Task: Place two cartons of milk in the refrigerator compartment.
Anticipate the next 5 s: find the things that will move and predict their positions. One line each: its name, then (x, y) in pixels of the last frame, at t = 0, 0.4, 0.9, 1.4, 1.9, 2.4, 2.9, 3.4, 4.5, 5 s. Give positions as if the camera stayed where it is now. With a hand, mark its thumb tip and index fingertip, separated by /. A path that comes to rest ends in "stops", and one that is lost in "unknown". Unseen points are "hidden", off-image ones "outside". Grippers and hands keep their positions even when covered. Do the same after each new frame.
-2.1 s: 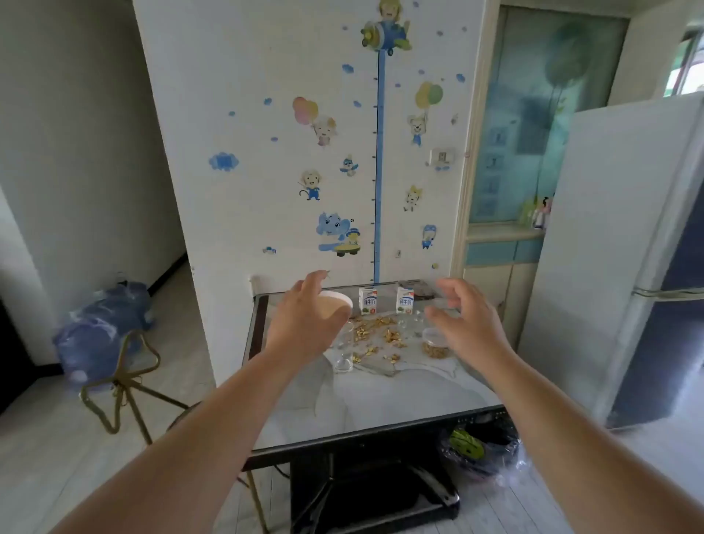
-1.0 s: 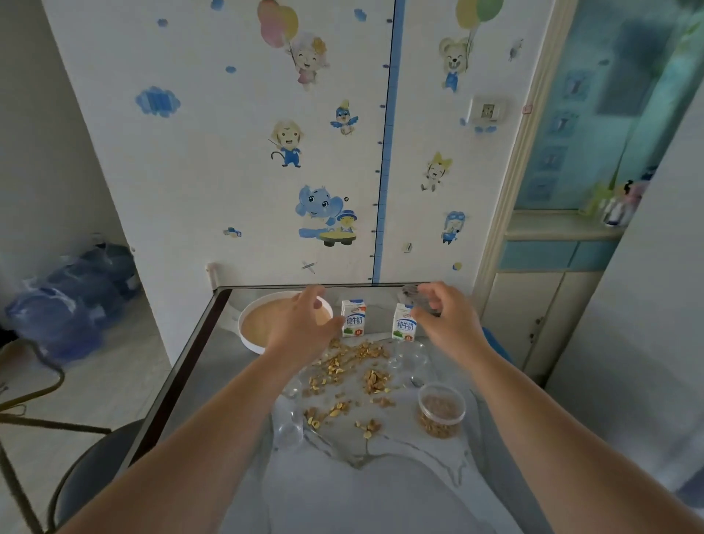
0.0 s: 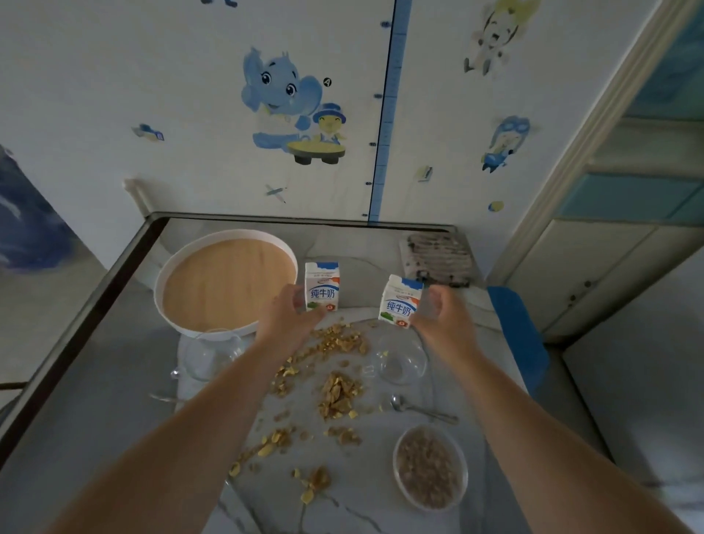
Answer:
white and blue milk carton: (322, 286) (322, 286) (323, 286) (338, 278) (367, 254) (486, 237) outside hidden outside outside
white and blue milk carton: (400, 302) (400, 302) (401, 300) (412, 286) (482, 268) (703, 300) hidden hidden outside outside
left hand: (325, 302)/(306, 286) (318, 285)/(292, 272) (328, 289)/(315, 276) (338, 279)/(330, 265) (363, 224)/(364, 219) (490, 163)/(487, 179) outside unknown
right hand: (409, 314)/(425, 291) (410, 311)/(432, 290) (398, 315)/(408, 294) (407, 297)/(413, 281) (479, 253)/(479, 246) outside unknown

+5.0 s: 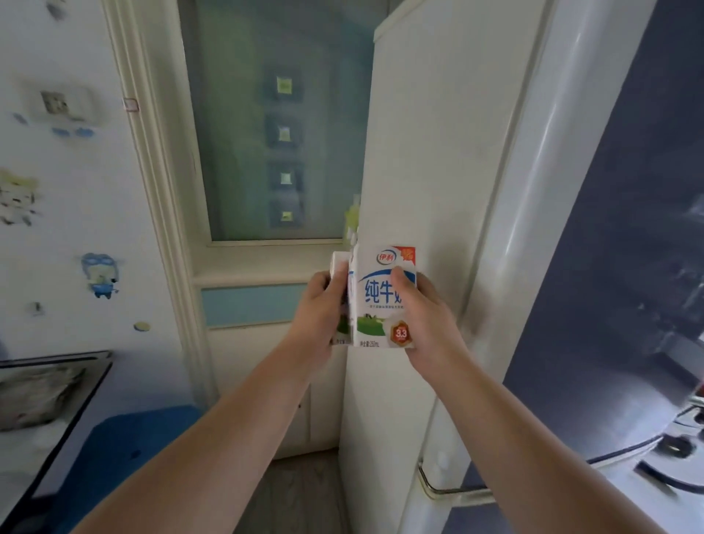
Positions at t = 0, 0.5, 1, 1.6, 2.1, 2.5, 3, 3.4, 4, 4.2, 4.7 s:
white and blue milk carton: (340, 297) (315, 282) (358, 301) (421, 305) (477, 308) (524, 311) (548, 267) (521, 227) (494, 213) (489, 213) (493, 221)
white and blue milk carton: (385, 296) (344, 295) (383, 326) (452, 357) (515, 389) (572, 352) (625, 284) (596, 221) (542, 216) (553, 214) (551, 226)
upper refrigerator door: (594, 231) (594, 231) (618, 242) (663, 301) outside outside stops
left hand: (342, 256)/(358, 277) (351, 287)/(359, 279) (395, 315)/(396, 302) (467, 346)/(461, 314) (536, 385)/(527, 348) (573, 337)/(542, 309) (563, 250)/(551, 247) (521, 212)/(507, 207) (474, 198)/(480, 195) (471, 202)/(465, 190) (500, 224)/(472, 187)
right hand: (388, 266)/(384, 266) (373, 283)/(380, 255) (506, 386)/(478, 362) (532, 510)/(535, 460) (576, 487)/(608, 481) (532, 364)/(571, 324) (599, 268)/(591, 263) (578, 215)/(578, 206) (529, 212)/(523, 201) (542, 209)/(524, 199) (565, 214)/(565, 204)

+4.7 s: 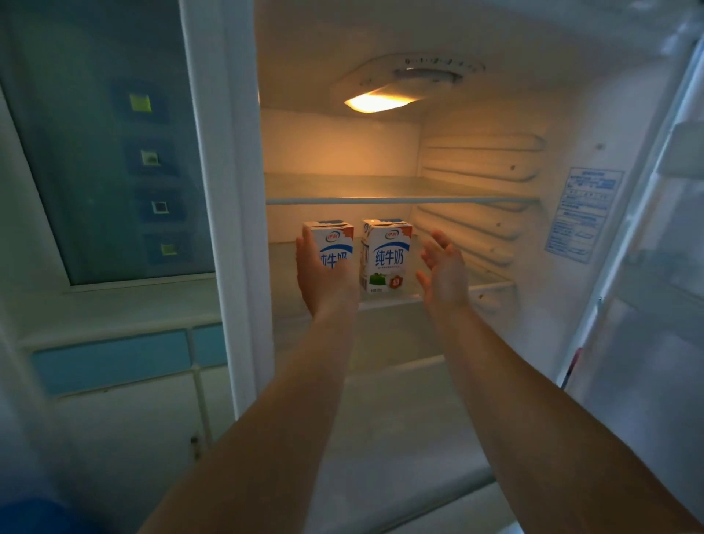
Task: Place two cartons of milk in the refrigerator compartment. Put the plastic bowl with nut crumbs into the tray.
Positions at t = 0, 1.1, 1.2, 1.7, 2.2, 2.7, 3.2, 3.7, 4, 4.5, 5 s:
upper refrigerator door: (655, 297) (655, 297) (655, 297) outside outside (504, 361) (414, 335) (414, 335) (414, 335) hidden hidden

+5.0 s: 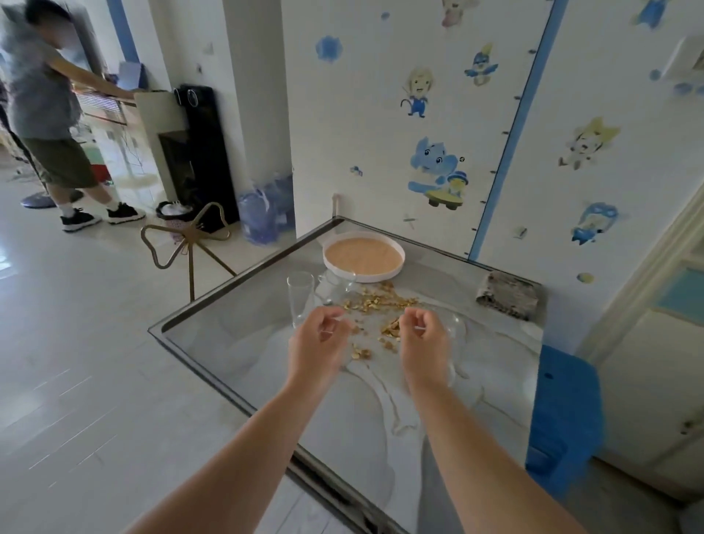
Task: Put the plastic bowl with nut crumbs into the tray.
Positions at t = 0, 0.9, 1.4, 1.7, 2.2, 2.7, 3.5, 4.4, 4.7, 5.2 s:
clear plastic bowl of nut crumbs: (429, 364) (429, 364) (429, 364) (425, 372) (433, 349) (388, 243) (362, 259) (377, 239) stops
left hand: (349, 322)/(350, 315) (328, 220)/(330, 217) (385, 289)/(388, 291) (412, 330)/(413, 332) (421, 316)/(422, 322) (372, 226)/(377, 228) (351, 247)/(349, 249) (364, 238)/(362, 235) (357, 231)/(359, 227) (316, 228)/(320, 226)
right hand: (407, 311)/(402, 309) (366, 253)/(364, 255) (420, 326)/(430, 329) (434, 362)/(458, 367) (438, 337)/(450, 340) (390, 233)/(397, 233) (364, 251)/(374, 254) (377, 238)/(385, 241) (380, 239)/(387, 242) (355, 248)/(351, 247)

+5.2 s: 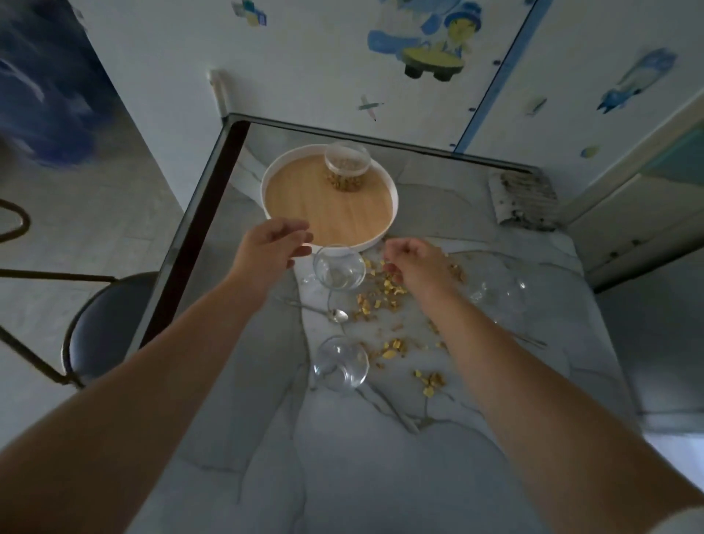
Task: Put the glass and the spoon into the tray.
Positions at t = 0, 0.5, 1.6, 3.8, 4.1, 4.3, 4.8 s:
tall clear glass: (340, 364) (340, 364) (333, 304) (302, 151) (299, 149) (299, 156) (299, 156)
long metal spoon: (387, 405) (373, 402) (372, 316) (307, 131) (306, 133) (306, 142) (306, 142)
left hand: (303, 235)/(310, 226) (318, 418)/(329, 349) (353, 348)/(327, 285) (318, 146)/(300, 122) (308, 144)/(277, 127) (282, 178)/(276, 173) (282, 266)/(282, 263)
right hand: (387, 244)/(383, 249) (388, 404)/(393, 400) (419, 293)/(404, 289) (302, 177)/(302, 162) (304, 174)/(313, 158) (324, 172)/(326, 162) (318, 305)/(313, 302)

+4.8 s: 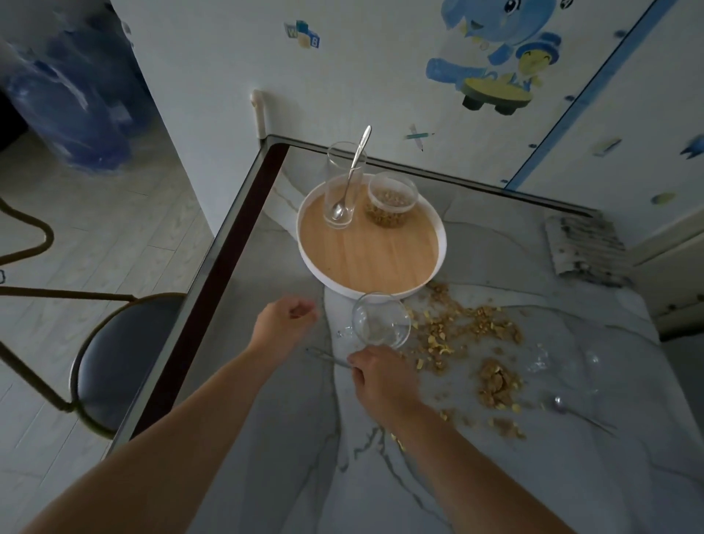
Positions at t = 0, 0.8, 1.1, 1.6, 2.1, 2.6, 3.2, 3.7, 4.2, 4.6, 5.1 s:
clear glass cup with handle: (381, 322) (376, 323) (381, 324) (383, 333) (390, 290) (374, 241) (369, 231) (361, 227) stops
small metal spoon: (330, 358) (338, 372) (411, 318) (411, 322) (411, 292) (389, 242) (381, 232) (373, 224) stops
left hand: (314, 310)/(314, 304) (346, 328)/(346, 328) (352, 334)/(347, 345) (354, 342)/(350, 348) (359, 297)/(356, 301) (354, 249)/(350, 250) (342, 238)/(338, 231) (381, 262)/(387, 255) (497, 357)/(505, 361) (538, 370)/(538, 365) (531, 368)/(521, 356)
right hand: (352, 359)/(346, 353) (353, 369)/(353, 361) (409, 333)/(409, 319) (428, 312)/(418, 324) (421, 281)/(414, 291) (398, 227)/(389, 237) (391, 224)/(386, 229) (456, 282)/(455, 288) (591, 433)/(586, 446) (618, 431)/(605, 422) (596, 424)/(589, 417)

